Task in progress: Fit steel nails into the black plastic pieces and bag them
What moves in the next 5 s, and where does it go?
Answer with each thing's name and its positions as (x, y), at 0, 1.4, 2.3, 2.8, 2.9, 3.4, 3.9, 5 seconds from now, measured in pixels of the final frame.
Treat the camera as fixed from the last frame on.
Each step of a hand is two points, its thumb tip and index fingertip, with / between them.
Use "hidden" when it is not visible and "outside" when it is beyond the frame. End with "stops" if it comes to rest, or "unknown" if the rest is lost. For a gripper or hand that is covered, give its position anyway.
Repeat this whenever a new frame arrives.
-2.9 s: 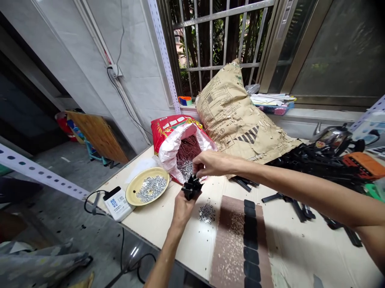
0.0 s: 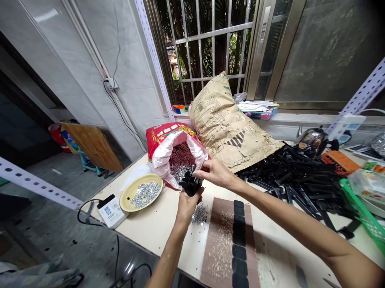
bundle of black plastic pieces with nails: (191, 183) (166, 185) (177, 185) (167, 178) (175, 177) (203, 172) (203, 172) (241, 185)
left hand: (205, 187)/(201, 190) (178, 187)/(176, 189) (188, 187)/(184, 191) (177, 178)/(178, 179) (185, 179)/(184, 180) (211, 182)/(208, 178) (218, 181)/(213, 177) (242, 196)/(244, 182)
right hand: (194, 174)/(196, 176) (183, 165)/(181, 165) (171, 173)/(167, 159) (177, 154)/(176, 146) (176, 157)/(174, 152) (218, 158)/(205, 153) (270, 185)/(263, 186) (259, 175)/(252, 173)

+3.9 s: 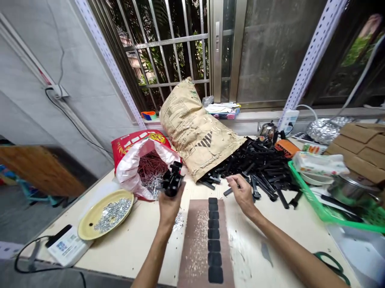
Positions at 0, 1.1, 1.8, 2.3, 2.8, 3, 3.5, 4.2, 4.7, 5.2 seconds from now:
bundle of black plastic pieces with nails: (172, 179) (213, 184) stops
black plastic piece with nail: hidden hidden hidden hidden (225, 195) (224, 197) (228, 198) (262, 237) (286, 272) outside
left hand: (185, 185)/(181, 182) (213, 193)/(214, 180) (217, 190)/(216, 175) (227, 208)/(242, 196) (177, 209)/(179, 210) (177, 208)/(178, 209) (176, 206)/(177, 208) (179, 204)/(180, 203) (235, 243)/(232, 237) (248, 275)/(240, 263)
right hand: (230, 179)/(226, 181) (226, 171)/(220, 170) (232, 179)/(230, 180) unknown

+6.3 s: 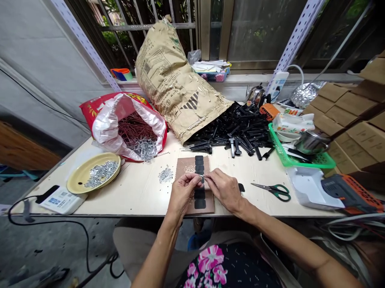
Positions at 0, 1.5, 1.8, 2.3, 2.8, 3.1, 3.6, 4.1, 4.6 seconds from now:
black plastic piece with nail: (238, 186) (268, 190) (269, 185) (256, 167) (254, 182) (252, 181) (250, 183) (245, 185) (239, 186)
green-handled scissors: (274, 190) (274, 190) (277, 183) (274, 163) stops
left hand: (200, 177)/(197, 177) (209, 172)/(205, 172) (213, 168)/(208, 167) (215, 172)/(213, 171) (213, 174)/(210, 173) (212, 174)/(209, 173) (209, 173)/(208, 172) (206, 173)/(205, 171) (203, 174)/(203, 172)
right hand: (208, 179)/(205, 178) (234, 180)/(232, 179) (269, 186)/(267, 187) (250, 164)/(247, 165) (222, 178)/(219, 178) (220, 178)/(216, 177) (217, 177)/(215, 176) (214, 179)/(212, 178) (212, 179)/(209, 178)

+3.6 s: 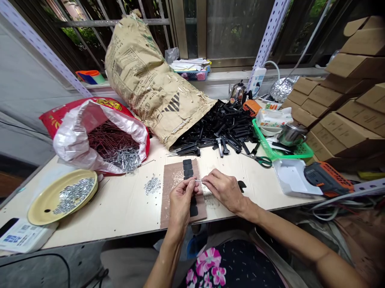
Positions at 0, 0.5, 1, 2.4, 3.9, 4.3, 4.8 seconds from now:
black plastic piece with nail: (239, 185) (235, 188) (229, 189) (230, 183) (227, 185) stops
left hand: (197, 180)/(196, 179) (194, 181)/(194, 178) (191, 182)/(191, 179) (190, 183)/(190, 181) (188, 183)/(189, 183) stops
right hand: (206, 183)/(204, 182) (203, 185)/(201, 184) (200, 185)/(198, 184) (198, 184)/(198, 183) (196, 184)/(193, 185) stops

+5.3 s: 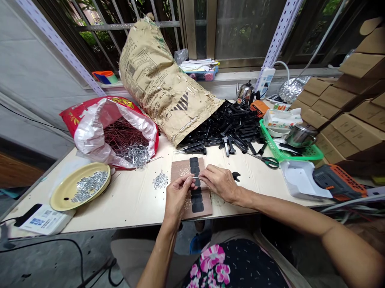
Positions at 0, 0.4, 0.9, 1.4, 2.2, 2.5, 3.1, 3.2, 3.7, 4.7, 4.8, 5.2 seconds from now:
black plastic piece with nail: (234, 176) (236, 179) (238, 177) (233, 172) (237, 170) (237, 170) (236, 178) (234, 177) (234, 179) (232, 176) (232, 176) (232, 164)
left hand: (193, 177)/(194, 176) (193, 178)/(194, 179) (191, 178)/(191, 176) (189, 178)/(189, 178) (192, 178)/(192, 180) (194, 179)/(194, 180) (192, 180)/(192, 181) (192, 180)/(193, 182) (193, 180)/(194, 186) (190, 179)/(193, 183) (189, 178)/(193, 180) (184, 180)/(184, 170)
right hand: (202, 178)/(201, 178) (203, 180)/(203, 182) (201, 178)/(199, 177) (199, 176)/(198, 177) (202, 176)/(202, 178) (203, 176)/(205, 179) (201, 180)/(201, 181) (201, 181)/(199, 181) (200, 181)/(200, 182) (200, 179)/(199, 180) (202, 179)/(199, 180) (205, 166)/(205, 166)

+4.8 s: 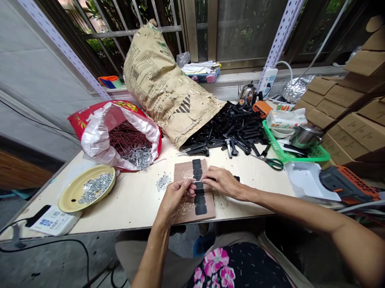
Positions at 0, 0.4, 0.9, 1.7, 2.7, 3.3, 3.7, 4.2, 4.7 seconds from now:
black plastic piece with nail: (235, 178) (235, 166) (227, 160) (231, 170) (246, 172) stops
black plastic piece with nail: hidden hidden hidden hidden hidden (212, 156) (214, 165) (219, 163) (222, 165)
left hand: (192, 180)/(196, 182) (187, 182)/(187, 172) (189, 186)/(187, 174) (188, 186)/(187, 175) (155, 180)/(157, 178) (163, 171)/(165, 174) (172, 167)/(173, 169) (176, 167)/(177, 168) (179, 168)/(181, 169)
right hand: (204, 181)/(202, 182) (208, 167)/(208, 168) (205, 179)/(206, 185) (209, 178)/(209, 180) (188, 153)/(186, 153) (189, 157)/(186, 157) (185, 167)/(178, 165) (189, 167)/(184, 165) (190, 167)/(192, 169)

